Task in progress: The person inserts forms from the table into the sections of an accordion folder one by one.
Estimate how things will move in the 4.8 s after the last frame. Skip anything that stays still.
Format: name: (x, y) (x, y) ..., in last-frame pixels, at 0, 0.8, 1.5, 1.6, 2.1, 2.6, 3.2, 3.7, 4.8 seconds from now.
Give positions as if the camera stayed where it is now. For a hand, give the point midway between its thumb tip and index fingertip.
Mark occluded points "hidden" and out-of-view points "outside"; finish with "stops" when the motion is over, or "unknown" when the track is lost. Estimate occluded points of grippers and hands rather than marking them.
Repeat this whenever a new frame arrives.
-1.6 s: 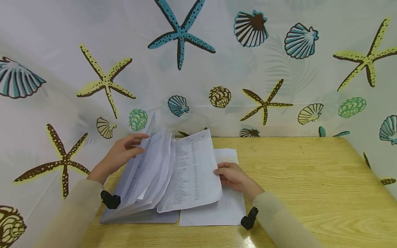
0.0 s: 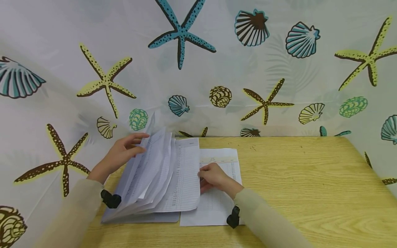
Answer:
white form with dense printed text: (179, 175) (177, 176) (175, 176) (174, 176) (171, 177) (168, 178) (171, 178) hidden hidden
right hand: (187, 169) (180, 168) (173, 169) (172, 169) (168, 169) (164, 170) (169, 169) (190, 165) (227, 158)

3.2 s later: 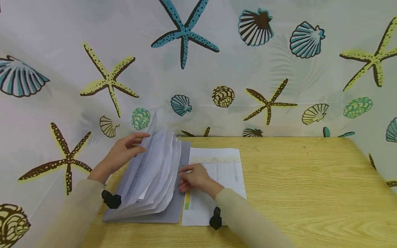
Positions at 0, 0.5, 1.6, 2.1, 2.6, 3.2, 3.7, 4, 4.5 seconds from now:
right hand: (171, 169) (192, 165) (229, 159) (224, 163) (222, 165) (221, 158) stops

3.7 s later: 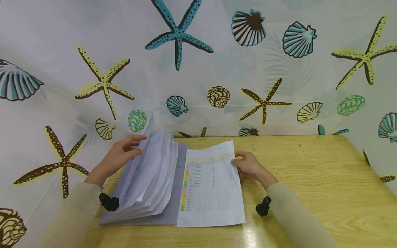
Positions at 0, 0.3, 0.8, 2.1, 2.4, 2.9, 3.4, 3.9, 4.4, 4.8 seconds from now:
white form with colored margin stripe: (211, 183) (213, 182) (214, 185) (199, 190) (196, 187) (190, 183) (188, 180) (185, 178) (183, 178) (179, 179)
right hand: (217, 156) (220, 156) (218, 155) (207, 159) (205, 158) (202, 156) (201, 155) (200, 155) (198, 156) (193, 155)

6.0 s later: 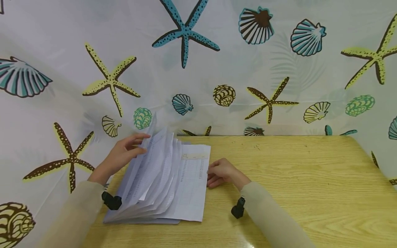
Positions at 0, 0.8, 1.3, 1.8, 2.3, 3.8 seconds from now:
right hand: (196, 166) (188, 164) (182, 165) (177, 165) (174, 165) unknown

